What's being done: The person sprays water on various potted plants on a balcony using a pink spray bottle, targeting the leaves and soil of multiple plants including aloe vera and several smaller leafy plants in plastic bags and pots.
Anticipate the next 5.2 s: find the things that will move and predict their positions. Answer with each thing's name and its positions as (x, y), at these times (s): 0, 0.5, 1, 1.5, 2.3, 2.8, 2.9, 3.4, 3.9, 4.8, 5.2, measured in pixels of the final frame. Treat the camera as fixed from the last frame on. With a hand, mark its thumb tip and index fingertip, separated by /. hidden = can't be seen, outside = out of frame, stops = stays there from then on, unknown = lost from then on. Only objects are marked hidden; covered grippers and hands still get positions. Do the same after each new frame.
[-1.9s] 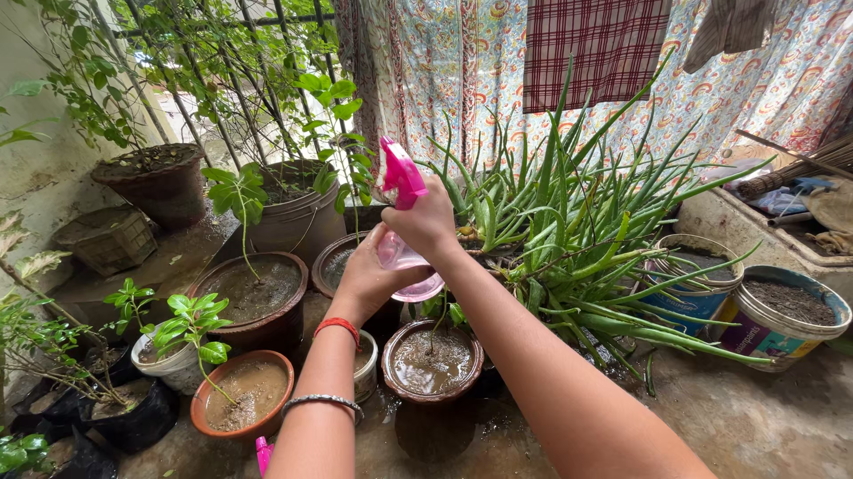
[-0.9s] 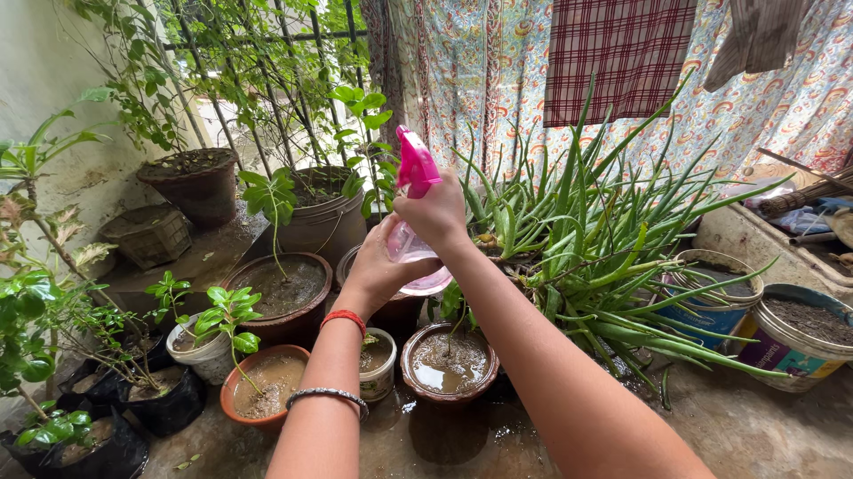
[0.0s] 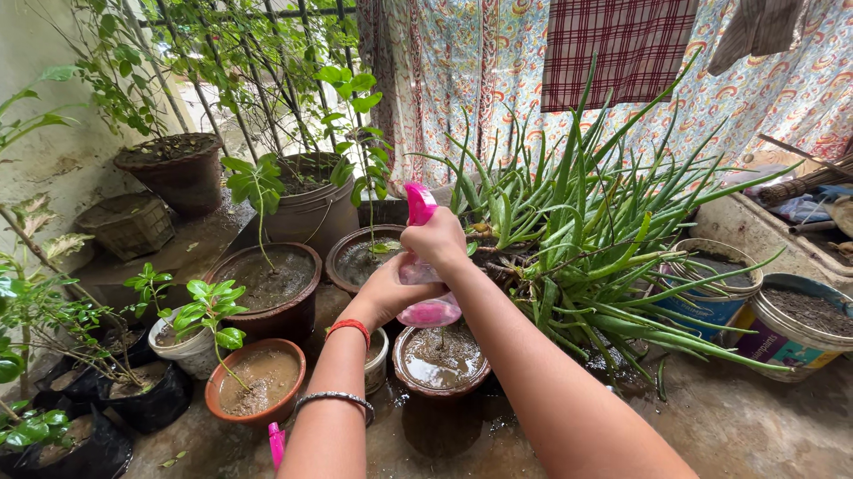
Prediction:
pink spray bottle: (425, 257) (397, 266) (345, 276) (333, 277) (329, 269) (331, 271) (329, 270) (336, 269) (358, 264) (476, 201) (517, 147)
left hand: (444, 290)/(427, 253) (422, 301)/(401, 249) (376, 318)/(350, 262) (362, 321)/(342, 270) (360, 313)/(341, 262) (357, 319)/(337, 272) (355, 320)/(337, 265) (363, 318)/(345, 264) (384, 314)/(363, 255) (507, 251)/(477, 195) (551, 197)/(520, 143)
right hand: (411, 240)/(414, 234) (377, 251)/(381, 242) (320, 266)/(320, 254) (310, 266)/(310, 253) (304, 257)/(301, 231) (298, 269)/(296, 236) (303, 266)/(299, 237) (311, 266)/(307, 237) (334, 256)/(332, 234) (454, 180)/(459, 171) (498, 131)/(500, 134)

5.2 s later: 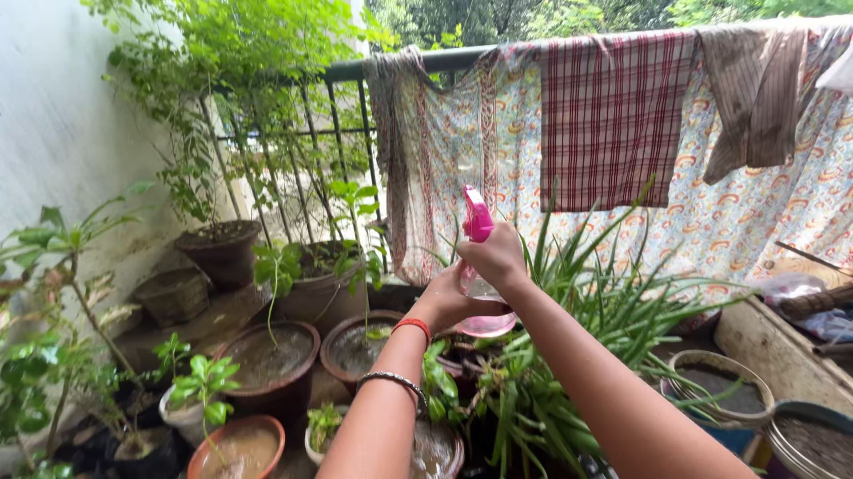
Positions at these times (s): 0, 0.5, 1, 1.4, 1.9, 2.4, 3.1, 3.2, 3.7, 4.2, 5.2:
pink spray bottle: (482, 262) (396, 216) (317, 205) (272, 179) (256, 173) (266, 146) (283, 127) (281, 124) (269, 112) (293, 154) (333, 265)
left hand: (506, 312)/(488, 257) (412, 252)/(406, 212) (332, 238)/(321, 198) (287, 218)/(280, 174) (275, 211)/(263, 168) (283, 188)/(274, 142) (297, 168)/(292, 123) (294, 163)/(289, 117) (284, 151)/(276, 108) (307, 192)/(301, 142) (339, 288)/(351, 268)
right hand: (467, 247)/(471, 249) (382, 203)/(387, 187) (300, 188)/(307, 180) (255, 166)/(259, 150) (238, 163)/(243, 142) (249, 135)/(252, 117) (268, 114)/(277, 107) (265, 111)/(274, 108) (252, 99)/(263, 96) (279, 138)/(290, 141) (324, 248)/(336, 252)

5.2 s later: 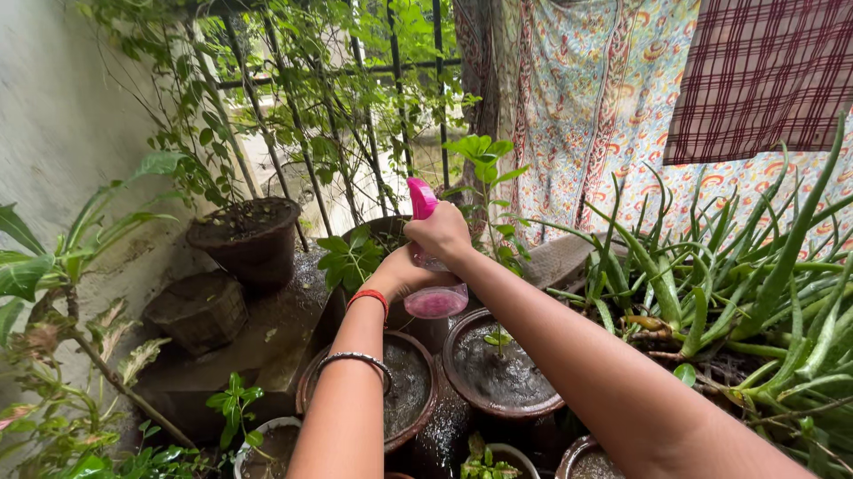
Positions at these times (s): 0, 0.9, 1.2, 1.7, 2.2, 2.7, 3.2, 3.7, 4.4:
pink spray bottle: (431, 250) (430, 301) (441, 301) (438, 299) (415, 234) (400, 132) (417, 106) (478, 96) (597, 138)
left hand: (456, 284)/(451, 252) (451, 325)/(449, 308) (460, 319)/(455, 305) (461, 319)/(453, 303) (443, 271)/(435, 238) (440, 186)/(402, 123) (453, 168)/(426, 107) (517, 160)/(480, 98) (648, 201)/(580, 136)
right hand: (414, 228)/(427, 231) (412, 280)/(421, 282) (425, 279)/(431, 283) (415, 278)/(422, 279) (394, 215)/(402, 211) (376, 115)/(375, 97) (395, 87)/(390, 69) (453, 75)/(453, 48) (578, 111)/(574, 106)

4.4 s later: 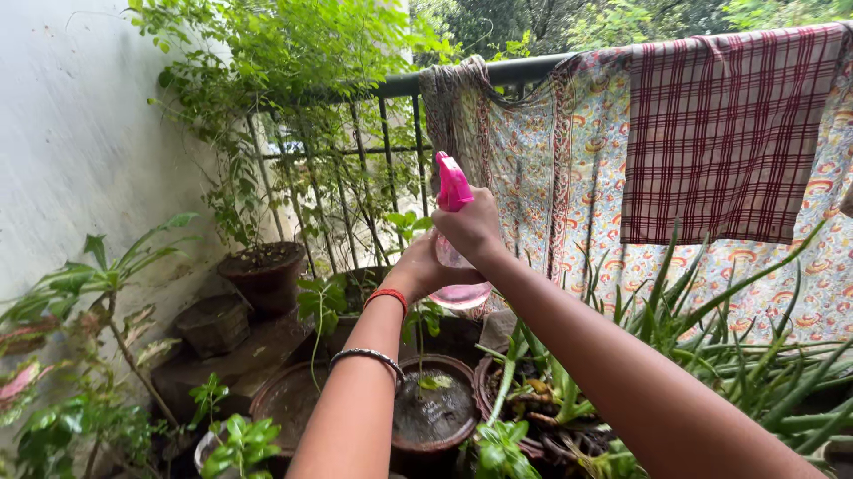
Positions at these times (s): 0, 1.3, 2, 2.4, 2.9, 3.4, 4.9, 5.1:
pink spray bottle: (457, 232) (440, 345) (427, 381) (434, 384) (424, 367) (425, 328) (450, 387) (451, 404)
left hand: (482, 283)/(457, 227) (462, 399)/(419, 324) (462, 432)/(423, 370) (461, 441)/(422, 384) (444, 429)/(412, 359) (443, 394)/(411, 323) (469, 458)/(449, 388) (472, 476)/(457, 402)
right hand: (440, 213)/(443, 208) (421, 317)/(423, 308) (398, 375)/(411, 347) (410, 378)/(419, 366) (403, 350)/(415, 333) (404, 314)/(413, 302) (433, 371)/(446, 364) (430, 389)/(444, 381)

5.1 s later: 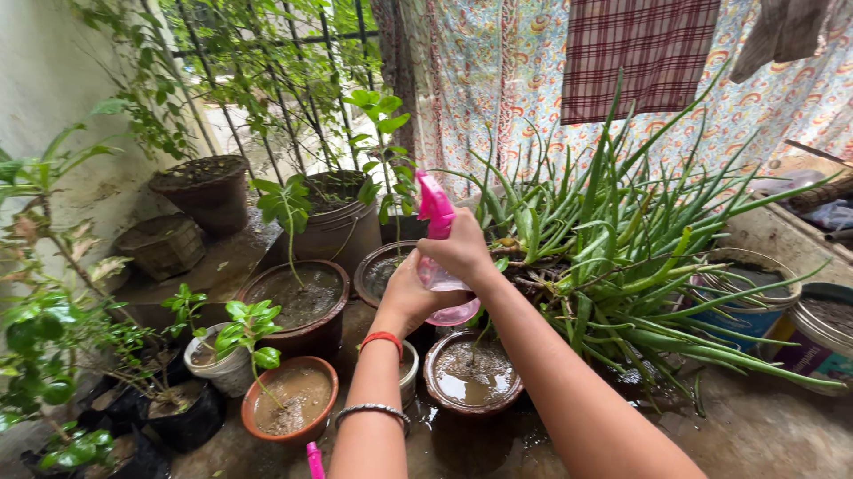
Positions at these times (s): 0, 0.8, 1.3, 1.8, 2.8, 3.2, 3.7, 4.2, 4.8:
pink spray bottle: (443, 250) (444, 237) (442, 220) (509, 221) (617, 237) (604, 234) (569, 241) (544, 247) (539, 253)
left hand: (472, 295)/(447, 251) (472, 285)/(447, 240) (471, 276)/(445, 223) (534, 278)/(510, 216) (648, 288)/(625, 232) (631, 288)/(600, 232) (595, 288)/(573, 238) (570, 295)/(550, 242) (563, 304)/(535, 247)
right hand: (422, 242)/(432, 236) (427, 230)/(433, 210) (425, 218)/(430, 193) (489, 212)/(499, 193) (595, 220)/(600, 219) (580, 220)/(584, 210) (545, 231)/(551, 226) (521, 238)/(530, 231) (517, 241)/(520, 226)

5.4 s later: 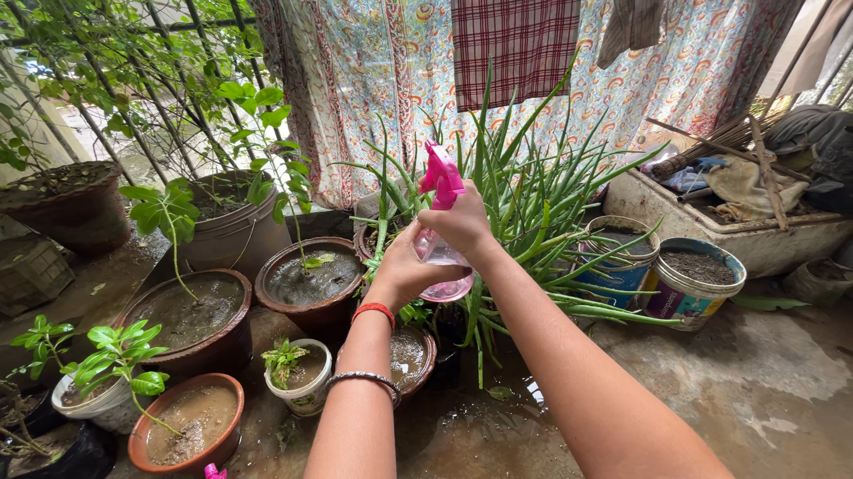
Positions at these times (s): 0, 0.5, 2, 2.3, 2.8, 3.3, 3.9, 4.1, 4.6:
pink spray bottle: (444, 224) (461, 218) (521, 214) (498, 220) (449, 229) (374, 246) (242, 279) (215, 285) (215, 289)
left hand: (466, 273)/(442, 218) (483, 266)/(457, 213) (544, 255)/(517, 212) (520, 263)/(498, 220) (467, 274)/(443, 227) (394, 291)/(363, 241) (272, 325)/(237, 278) (243, 337)/(208, 287) (240, 340)/(207, 289)
right hand: (424, 215)/(426, 191) (439, 203)/(441, 186) (506, 199)/(512, 196) (481, 206)/(488, 203) (432, 213)/(439, 205) (353, 230)/(358, 220) (214, 270)/(212, 249) (188, 277)/(185, 258) (187, 281)/(193, 265)

